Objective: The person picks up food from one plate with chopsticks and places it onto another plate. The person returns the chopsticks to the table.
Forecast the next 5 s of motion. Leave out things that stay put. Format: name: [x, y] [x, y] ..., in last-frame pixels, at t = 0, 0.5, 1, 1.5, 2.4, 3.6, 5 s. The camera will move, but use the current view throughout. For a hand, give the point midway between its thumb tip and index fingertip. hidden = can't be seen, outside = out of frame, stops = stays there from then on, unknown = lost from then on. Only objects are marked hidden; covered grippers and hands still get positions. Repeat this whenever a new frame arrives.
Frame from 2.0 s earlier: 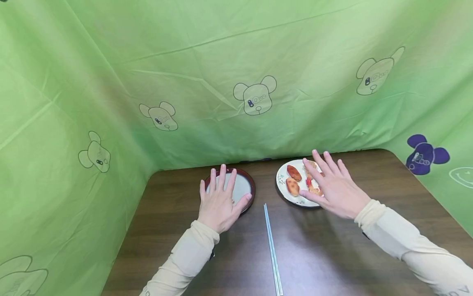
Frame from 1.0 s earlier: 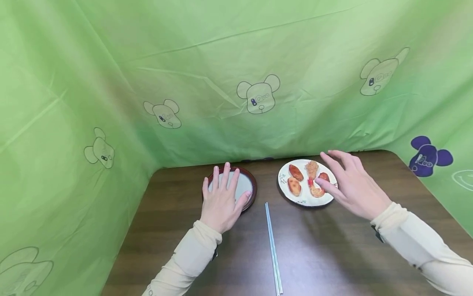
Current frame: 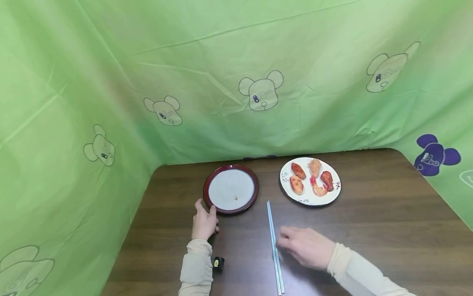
pair of light blue chopsticks: [275, 246] [274, 246] [284, 254] [294, 263] [272, 229] [290, 219] [348, 192]
right hand: [289, 250] [281, 264] [282, 269] [284, 272] [276, 236] [288, 222] [346, 185]

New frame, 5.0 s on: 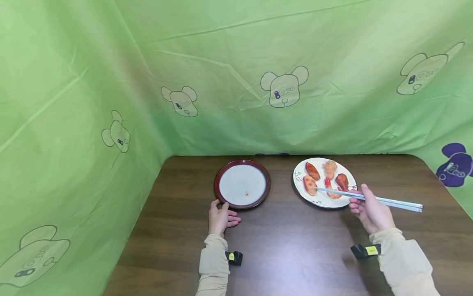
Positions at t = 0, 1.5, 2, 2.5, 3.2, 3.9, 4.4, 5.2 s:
pair of light blue chopsticks: [367, 198] [342, 186] [343, 185] [343, 185] [347, 189] [345, 188] [319, 187] [294, 193]
light orange chicken wing: [310, 185] [310, 185] [303, 184] [302, 183] [304, 184] [302, 177] [276, 179] [259, 187]
right hand: [364, 190] [337, 180] [336, 181] [338, 177] [346, 181] [346, 180] [320, 181] [293, 185]

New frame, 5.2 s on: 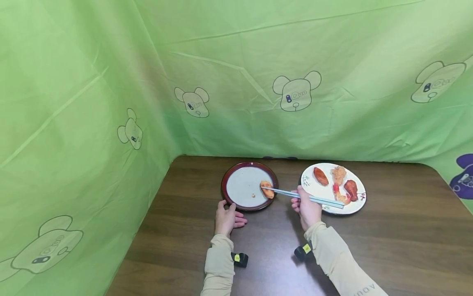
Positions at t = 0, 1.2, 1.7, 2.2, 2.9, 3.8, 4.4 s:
pair of light blue chopsticks: [302, 197] [298, 195] [306, 194] [344, 195] [347, 194] [344, 191] [364, 190]
right hand: [301, 189] [296, 188] [304, 186] [336, 185] [341, 187] [340, 186] [359, 180]

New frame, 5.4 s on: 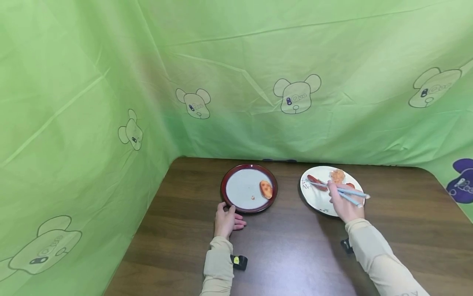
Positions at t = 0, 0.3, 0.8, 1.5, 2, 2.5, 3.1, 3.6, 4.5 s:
pair of light blue chopsticks: [338, 191] [359, 190] [356, 190] [363, 190] [362, 194] [374, 202] [373, 213] [373, 215] [340, 198]
dark reddish-brown chicken wing: [316, 183] [321, 185] [319, 188] [322, 197] [321, 199] [323, 203] [321, 203] [321, 200] [293, 182]
right hand: [336, 185] [355, 181] [348, 184] [357, 184] [351, 190] [368, 197] [370, 206] [373, 209] [342, 192]

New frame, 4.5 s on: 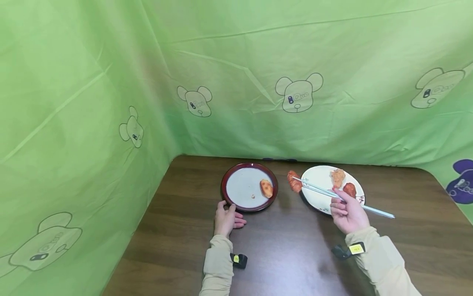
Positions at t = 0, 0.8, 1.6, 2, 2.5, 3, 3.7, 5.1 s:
pair of light blue chopsticks: [341, 197] [296, 200] [290, 200] [291, 200] [293, 202] [293, 202] [318, 209] [374, 213]
dark reddish-brown chicken wing: [294, 181] [256, 194] [253, 196] stops
right hand: [342, 192] [294, 195] [287, 195] [286, 194] [287, 195] [288, 196] [310, 202] [366, 204]

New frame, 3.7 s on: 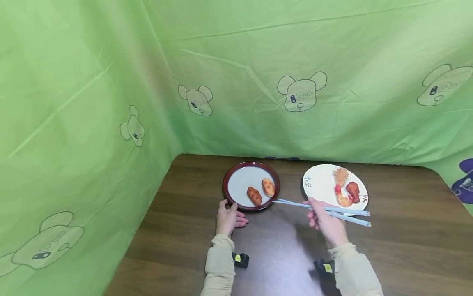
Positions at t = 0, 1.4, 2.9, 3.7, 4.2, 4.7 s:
pair of light blue chopsticks: [321, 210] [378, 214] [374, 215] [370, 213] [377, 215] [377, 215]
shrimp with red tail: [342, 199] [342, 199] [342, 199] [341, 197] [331, 194] [324, 194]
right hand: [313, 202] [370, 204] [370, 203] [366, 204] [371, 202] [372, 203]

